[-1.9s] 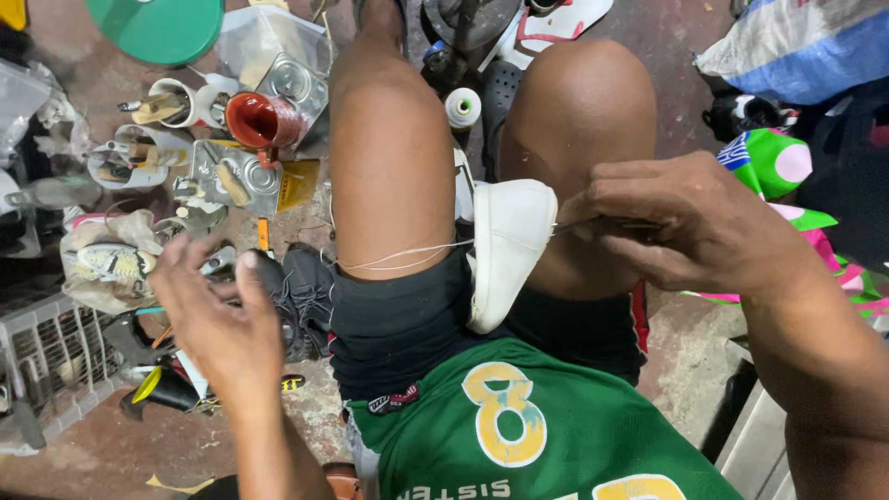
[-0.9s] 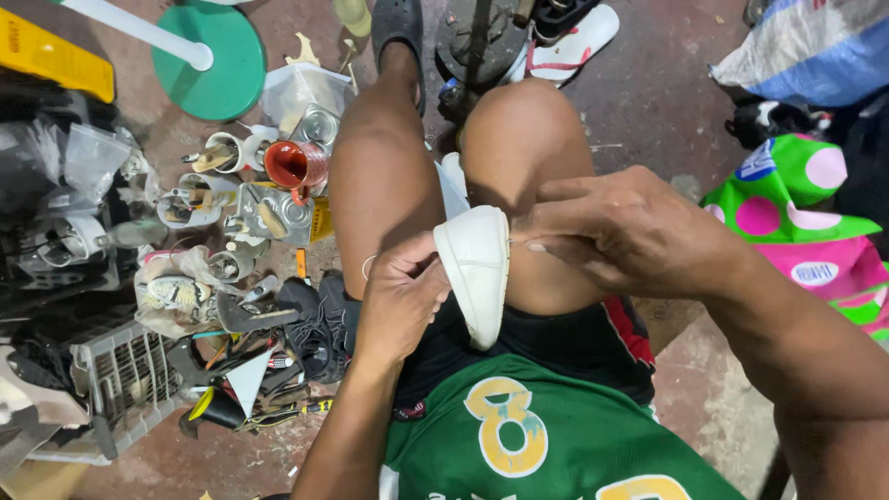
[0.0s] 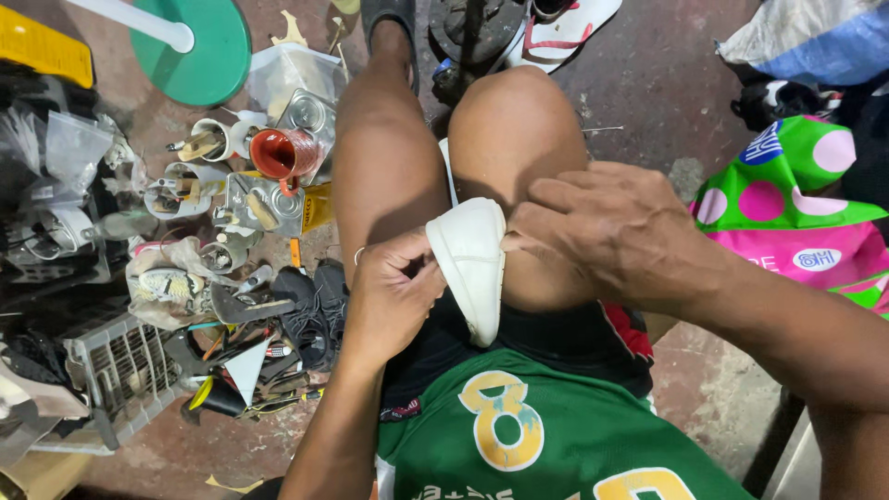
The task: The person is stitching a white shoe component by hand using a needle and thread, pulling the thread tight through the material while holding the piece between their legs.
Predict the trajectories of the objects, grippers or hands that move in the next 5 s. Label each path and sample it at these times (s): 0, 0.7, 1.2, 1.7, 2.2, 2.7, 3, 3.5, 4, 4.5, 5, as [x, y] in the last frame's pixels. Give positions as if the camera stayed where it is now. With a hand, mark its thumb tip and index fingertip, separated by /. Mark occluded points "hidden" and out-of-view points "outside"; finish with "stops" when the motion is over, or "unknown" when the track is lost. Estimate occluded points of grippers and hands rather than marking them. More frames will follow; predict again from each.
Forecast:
white shoe: [469, 261] [458, 262] [477, 250] [444, 233] [470, 244] [471, 236] [458, 264] [455, 254] [463, 268] [462, 259] [468, 263]
stitching awl: [517, 242] [591, 212] [594, 230] [597, 254] [760, 89] [660, 170] [582, 232] [518, 234] [542, 266] [512, 242] [528, 218]
white thread: [358, 254] [530, 224] [502, 222] [513, 265] [592, 172] [523, 216] [523, 236] [391, 264] [517, 239] [593, 193] [614, 92]
left hand: [449, 255]/[465, 242] [371, 266]/[368, 248] [485, 235]/[482, 230] [508, 276]/[515, 194] [526, 282]/[480, 165] [522, 273]/[472, 157] [363, 258]/[354, 220] [353, 272]/[339, 317] [438, 272]/[413, 226] [431, 260]/[409, 298] [454, 269]/[439, 274]
right hand: [518, 249]/[534, 227] [571, 234]/[609, 220] [515, 290]/[529, 233] [560, 265]/[565, 260] [710, 110]/[721, 91] [593, 229]/[569, 188] [561, 234]/[536, 178] [468, 265]/[470, 202] [519, 309]/[517, 172] [484, 290]/[493, 208] [584, 192]/[579, 221]

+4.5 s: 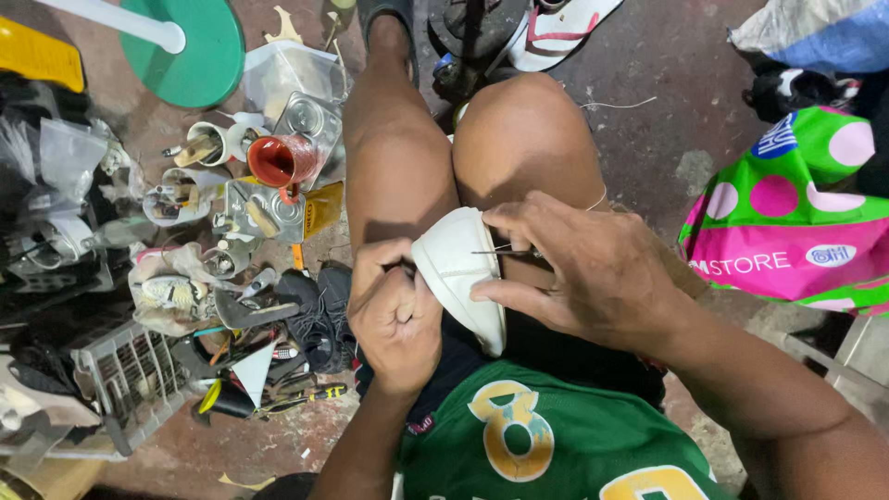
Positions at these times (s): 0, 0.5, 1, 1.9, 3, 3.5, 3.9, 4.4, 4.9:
white shoe: [461, 269] [467, 272] [476, 270] [434, 261] [501, 258] [493, 247] [497, 259] [489, 257] [484, 268]
stitching awl: [511, 251] [528, 227] [545, 202] [483, 287] [549, 289] [537, 271] [583, 271] [572, 262] [542, 275]
white thread: [594, 203] [614, 95] [585, 166] [574, 202] [574, 202] [574, 202] [389, 288] [413, 308] [381, 265]
left hand: [429, 270]/[408, 309] [453, 278]/[438, 284] [456, 290]/[451, 275] [416, 292]/[424, 256] [526, 305]/[522, 272] [517, 284]/[511, 248] [285, 287]/[284, 284] [377, 310]/[385, 320] [470, 289]/[484, 272]
right hand: [484, 301]/[491, 218] [584, 203]/[580, 232] [518, 224]/[527, 246] [519, 307]/[487, 273] [580, 308]/[550, 271] [550, 283]/[551, 268] [564, 279]/[558, 266] [570, 275]/[549, 261] [576, 300]/[561, 274]

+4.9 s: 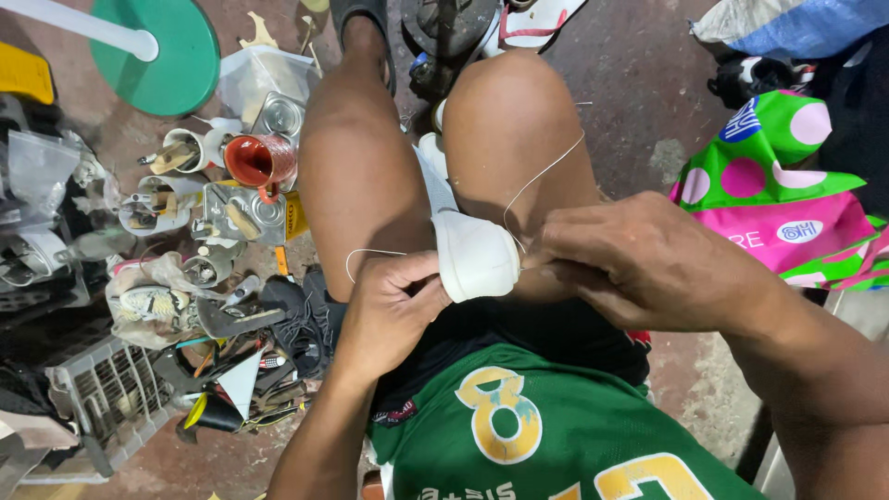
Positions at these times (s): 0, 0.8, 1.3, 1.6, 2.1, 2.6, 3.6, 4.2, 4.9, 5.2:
white shoe: [474, 256] [478, 251] [478, 251] [474, 258] [450, 238] [446, 252] [436, 246] [475, 263] [540, 243] [543, 239]
stitching awl: [531, 258] [532, 251] [574, 232] [598, 225] [567, 263] [536, 302] hidden [529, 282] [630, 250] [631, 249]
white thread: [372, 253] [383, 243] [550, 241] [553, 249] [502, 234] [491, 305] [551, 225] [566, 224] hidden hidden
left hand: [461, 277]/[474, 260] [475, 266]/[486, 252] [474, 267]/[486, 250] [415, 272]/[417, 252] [509, 286]/[503, 274] [437, 287]/[434, 229] [529, 329]/[473, 213] [452, 287]/[459, 255] [478, 269]/[473, 252] [499, 258]/[493, 248]
right hand: [565, 282]/[549, 256] [559, 276]/[552, 262] [551, 252]/[587, 235] [586, 237]/[623, 230] [529, 308]/[561, 274] [526, 315]/[524, 306] [723, 220]/[694, 151] [490, 312]/[488, 233] [575, 279]/[578, 205] [574, 279]/[577, 204]

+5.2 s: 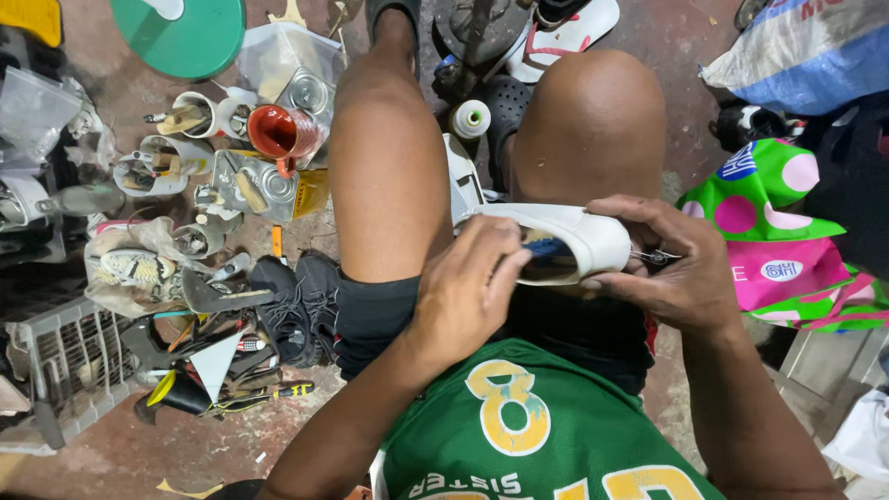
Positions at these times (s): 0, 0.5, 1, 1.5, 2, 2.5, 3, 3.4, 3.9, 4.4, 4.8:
white shoe: [563, 242] [563, 239] [557, 238] [555, 240] [547, 239] [558, 237] [528, 230] [523, 241] [529, 233] [500, 242] [503, 246]
stitching awl: [650, 257] [645, 257] [635, 256] [639, 260] [633, 256] [635, 256] [601, 246] [593, 256] [601, 247] [630, 276] [605, 262]
white thread: hidden hidden hidden hidden [492, 248] [472, 257] [451, 266] [443, 279] [396, 269] [571, 243] [629, 221]
left hand: [522, 255]/[518, 244] [527, 266]/[520, 251] [524, 263]/[532, 247] [515, 274]/[517, 258] [493, 260]/[482, 255] [523, 270]/[527, 247] [397, 276]/[391, 295] [380, 276]/[382, 262] [512, 257]/[473, 275] [490, 257]/[488, 269] [478, 271]/[495, 240]
right hand: [591, 282]/[599, 210] [587, 279]/[593, 207] [579, 277]/[584, 208] [580, 279]/[587, 209] [578, 279]/[584, 210] [579, 280]/[583, 210] [545, 277]/[546, 210] [539, 282]/[542, 215] [551, 272]/[548, 205] [597, 317]/[602, 193] [591, 272]/[600, 266]

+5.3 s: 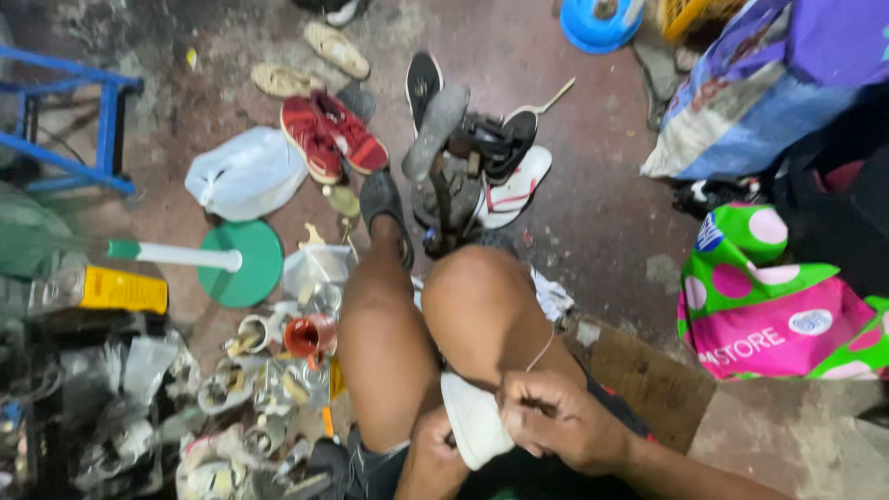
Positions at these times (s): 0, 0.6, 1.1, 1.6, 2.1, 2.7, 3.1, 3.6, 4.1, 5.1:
white shoe: [475, 419] [465, 419] [382, 382] [383, 380] [401, 381] [426, 376] [413, 373] [424, 364] [429, 370] [430, 380]
stitching awl: [535, 406] [538, 431] [549, 357] [405, 429] [448, 410] [473, 402] [456, 388] [491, 362] [496, 367] [496, 383]
white thread: [539, 353] [539, 353] [490, 354] [474, 361] [474, 361] [474, 361] [474, 361] [357, 431] [399, 416] [395, 421]
left hand: [497, 435]/[493, 411] [474, 433]/[481, 402] [341, 426]/[365, 371] [359, 427]/[378, 372] [431, 429]/[419, 388] [463, 420]/[443, 386] [422, 415]/[400, 393] [364, 450]/[342, 428] [395, 393]/[413, 392] [381, 403]/[396, 410]
right hand: [513, 413]/[526, 430] [531, 392]/[508, 431] [552, 344]/[538, 336] [429, 442]/[388, 424] [490, 426]/[440, 404] [507, 413]/[471, 390] [468, 400]/[456, 387] [481, 380]/[480, 369] [496, 375]/[479, 371] [497, 388]/[477, 383]

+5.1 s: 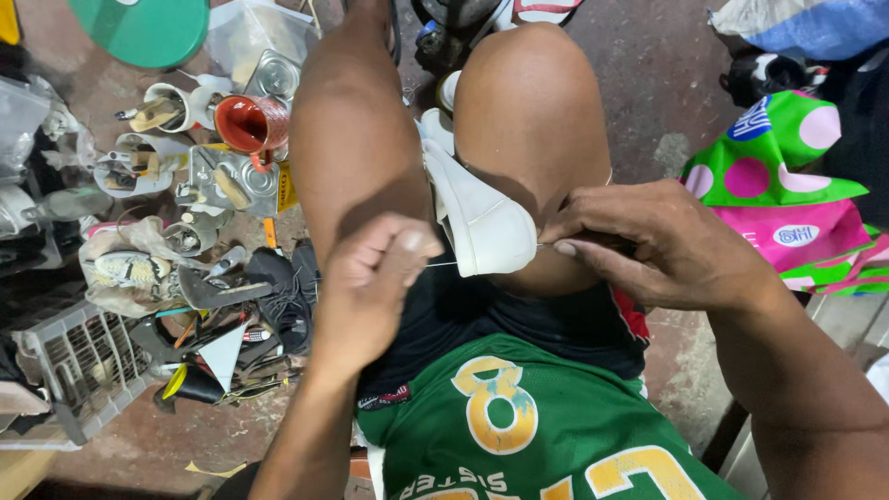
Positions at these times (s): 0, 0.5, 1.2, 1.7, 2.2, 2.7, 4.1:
white shoe: [483, 222] [476, 224] [479, 234] [493, 233] [491, 231] [488, 226] [479, 240]
stitching awl: [572, 242] [542, 249] [542, 264] [573, 252] [575, 246] [561, 251] [613, 219]
white thread: [442, 264] [604, 180] [605, 184] [399, 281] [447, 286] [622, 179] [575, 238]
left hand: [410, 239]/[427, 250] [473, 249]/[489, 231] [439, 274]/[443, 262] [311, 287]/[293, 276] [426, 289]/[419, 287] [478, 251]/[493, 229] [449, 258]/[456, 236]
right hand: [571, 248]/[547, 236] [580, 268]/[559, 245] [565, 274]/[550, 257] [577, 262]/[559, 244] [579, 253]/[561, 240] [585, 268]/[569, 248] [596, 221]/[650, 218]

